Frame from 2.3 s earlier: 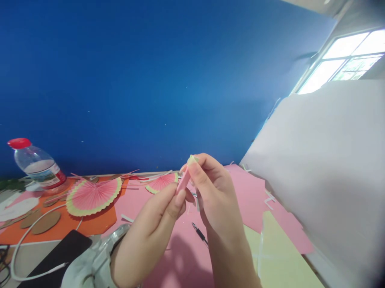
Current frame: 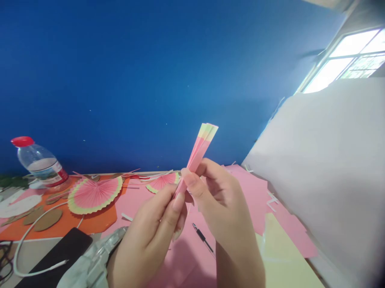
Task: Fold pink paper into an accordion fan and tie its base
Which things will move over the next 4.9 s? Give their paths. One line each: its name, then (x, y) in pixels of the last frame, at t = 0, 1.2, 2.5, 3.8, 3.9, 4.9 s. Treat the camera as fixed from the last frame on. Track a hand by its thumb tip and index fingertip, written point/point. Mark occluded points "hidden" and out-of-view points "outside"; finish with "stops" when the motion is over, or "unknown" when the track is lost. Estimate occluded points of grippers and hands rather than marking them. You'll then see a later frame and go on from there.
pink pleated paper with yellow-green edges: (187, 175) (191, 171) (182, 169) (210, 217) (215, 217) (178, 176)
left hand: (179, 197)/(183, 218) (182, 201)/(188, 221) (173, 191)/(175, 212) (206, 233)/(204, 255) (207, 232)/(199, 256) (161, 184)/(164, 210)
right hand: (184, 170)/(185, 189) (185, 169)/(186, 191) (175, 177)/(179, 189) (270, 158)/(234, 170) (281, 161)/(242, 168) (174, 177)/(166, 181)

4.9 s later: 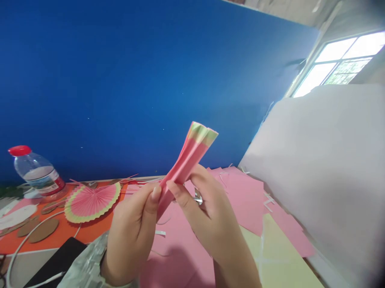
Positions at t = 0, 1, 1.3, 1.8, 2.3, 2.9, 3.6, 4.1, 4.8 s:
pink pleated paper with yellow-green edges: (174, 180) (176, 199) (155, 171) (162, 173) (156, 170) (155, 173) (170, 171) (173, 183) (165, 187)
left hand: (158, 188)/(162, 214) (164, 194)/(167, 220) (155, 193)/(158, 205) (150, 190)/(151, 210) (159, 189)/(165, 186) (161, 193)/(162, 190) (140, 179)/(139, 195) (131, 175)/(142, 170) (165, 188)/(160, 170)
right hand: (170, 182)/(163, 185) (175, 188)/(170, 178) (166, 181)/(168, 187) (180, 172)/(178, 176) (181, 177)/(182, 179) (156, 194)/(162, 182) (200, 163)/(199, 180) (215, 162)/(211, 182) (176, 178)/(181, 181)

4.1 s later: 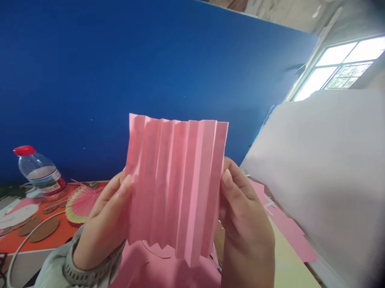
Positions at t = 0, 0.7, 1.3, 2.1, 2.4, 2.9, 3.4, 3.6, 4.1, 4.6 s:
pink pleated paper with yellow-green edges: (174, 186) (166, 189) (164, 192) (158, 210) (160, 209) (150, 197) (151, 201) (166, 213) (163, 242) outside
left hand: (133, 177)/(144, 172) (166, 190)/(161, 172) (170, 195)/(159, 182) (158, 190)/(154, 177) (166, 194)/(160, 186) (159, 187)/(150, 184) (141, 177)/(142, 172) (151, 190)/(146, 155) (153, 226)/(140, 242) (131, 282)/outside
right hand: (216, 165)/(211, 184) (177, 181)/(182, 184) (171, 201)/(173, 197) (165, 207)/(175, 203) (167, 199)/(177, 203) (164, 185)/(159, 191) (174, 182)/(166, 187) (177, 199)/(168, 208) (179, 219)/(191, 228) (194, 262)/(203, 275)

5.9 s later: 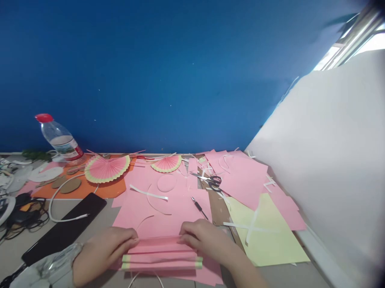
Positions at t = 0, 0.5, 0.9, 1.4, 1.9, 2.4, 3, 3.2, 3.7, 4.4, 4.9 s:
pink pleated paper with yellow-green edges: (161, 253) (163, 241) (163, 257) (165, 244) (164, 242) (164, 238) (164, 244) (166, 238) (163, 248) (169, 248) (169, 246)
left hand: (139, 239)/(130, 251) (133, 223)/(130, 232) (137, 218)/(136, 225) (156, 233)/(153, 232) (159, 227)/(160, 231) (145, 225)/(149, 234) (120, 239)/(140, 236) (109, 243)/(135, 239) (143, 221)/(145, 231) (164, 232)/(155, 241) (154, 230)/(156, 227)
right hand: (182, 237)/(188, 245) (185, 230)/(190, 239) (188, 241)/(190, 246) (184, 224)/(187, 234) (175, 228)/(176, 229) (196, 230)/(183, 234) (199, 241)/(187, 238) (210, 249)/(196, 246) (206, 249)/(188, 234) (203, 243)/(191, 233) (195, 227)/(187, 227)

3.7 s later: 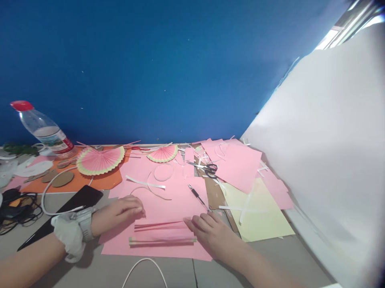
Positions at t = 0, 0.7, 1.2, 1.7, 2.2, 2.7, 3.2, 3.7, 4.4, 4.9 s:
pink pleated paper with yellow-green edges: (162, 233) (168, 232) (168, 230) (172, 246) (169, 232) (169, 233) (163, 248) (161, 241) (156, 225) (150, 229)
left hand: (141, 209)/(143, 218) (163, 219)/(154, 227) (152, 216)/(154, 214) (139, 231)/(153, 219) (141, 216)/(159, 212) (136, 216)/(148, 216) (133, 224)/(118, 239) unknown
right hand: (203, 231)/(186, 219) (200, 225)/(189, 217) (192, 211)/(185, 212) (206, 221)/(196, 227) (189, 207)/(180, 210) (200, 209)/(192, 217) (196, 217)/(208, 231) (196, 213)/(204, 225) (202, 204)/(197, 210) (197, 221)/(190, 226)

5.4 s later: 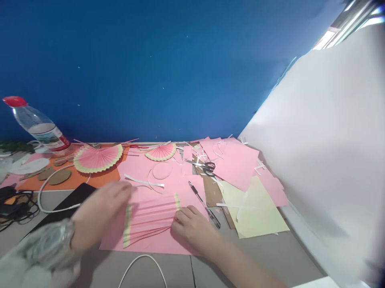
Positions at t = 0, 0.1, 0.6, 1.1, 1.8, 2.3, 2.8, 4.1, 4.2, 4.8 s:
pink pleated paper with yellow-green edges: (153, 217) (154, 214) (153, 211) (153, 213) (151, 209) (151, 210) (150, 211) (151, 207) (152, 205) (160, 242)
left hand: (131, 203)/(140, 196) (144, 227)/(152, 220) (146, 227)/(152, 229) (116, 233)/(130, 234) (154, 227)/(152, 227) (149, 226)/(146, 231) (133, 227)/(132, 229) (143, 226)/(141, 220) (140, 218)/(141, 216) (145, 231)/(149, 222)
right hand: (180, 223)/(178, 227) (179, 225)/(177, 228) (170, 228)/(167, 228) (184, 225)/(178, 226) (162, 222)/(166, 222) (164, 226)/(164, 229) (166, 220)/(170, 223) (169, 217)/(169, 217) (169, 214)/(169, 213) (185, 212)/(181, 222)

